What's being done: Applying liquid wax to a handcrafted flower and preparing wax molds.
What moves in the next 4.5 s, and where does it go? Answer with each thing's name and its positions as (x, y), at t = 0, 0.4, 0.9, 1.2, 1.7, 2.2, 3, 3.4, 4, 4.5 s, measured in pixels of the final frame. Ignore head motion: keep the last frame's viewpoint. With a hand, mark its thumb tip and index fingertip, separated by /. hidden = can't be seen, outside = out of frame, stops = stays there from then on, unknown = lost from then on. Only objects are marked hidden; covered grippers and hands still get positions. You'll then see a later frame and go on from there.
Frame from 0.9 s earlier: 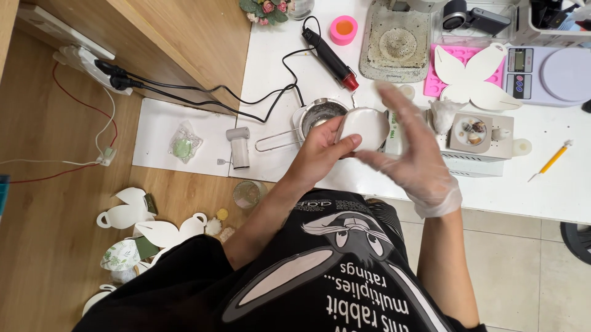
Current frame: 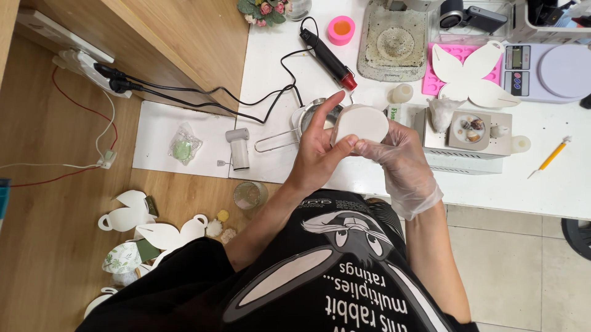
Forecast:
white silicone petal mold half with wax petal: (358, 130) (368, 145) (362, 135) (372, 137) (386, 136) (410, 130) (386, 126) (381, 119) (336, 136) (340, 138)
translucent silicone mold cover half: (362, 125) (374, 140) (374, 133) (391, 135) outside (547, 190) (530, 198) stops
yellow sculpting tool: (551, 157) (551, 157) (551, 157) (551, 157) (551, 157) (551, 157) (575, 154) outside (580, 172) (528, 164)
left hand: (352, 137)/(339, 94) (369, 154)/(356, 99) (361, 140)/(360, 106) (349, 122)/(370, 113) (359, 120)/(384, 113) (394, 120)/(407, 110) (371, 123)/(377, 108) (371, 124)/(375, 100) (324, 137)/(335, 118) (313, 127)/(339, 117)
right hand: (356, 144)/(353, 122) (368, 138)/(371, 127) (353, 162)/(374, 97) (358, 164)/(384, 97) (545, 136)/(504, 111) (486, 180)/(477, 186) (536, 161)/(539, 163) (522, 116)/(522, 119) (479, 106)/(454, 113) (448, 113)/(440, 107)

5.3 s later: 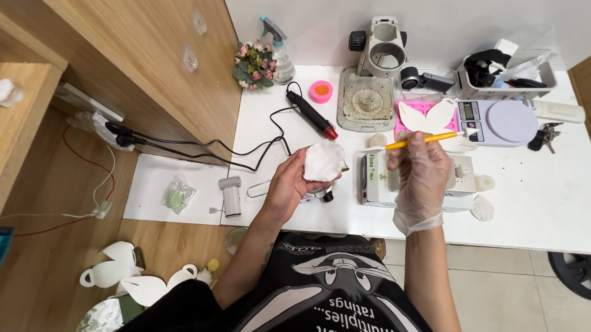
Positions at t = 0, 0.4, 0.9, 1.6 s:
yellow sculpting tool: (418, 141) (411, 137) (400, 138) (386, 135)
right hand: (417, 133)/(403, 141) (416, 133)/(403, 136) (407, 133)/(400, 137) (399, 129)/(394, 133)

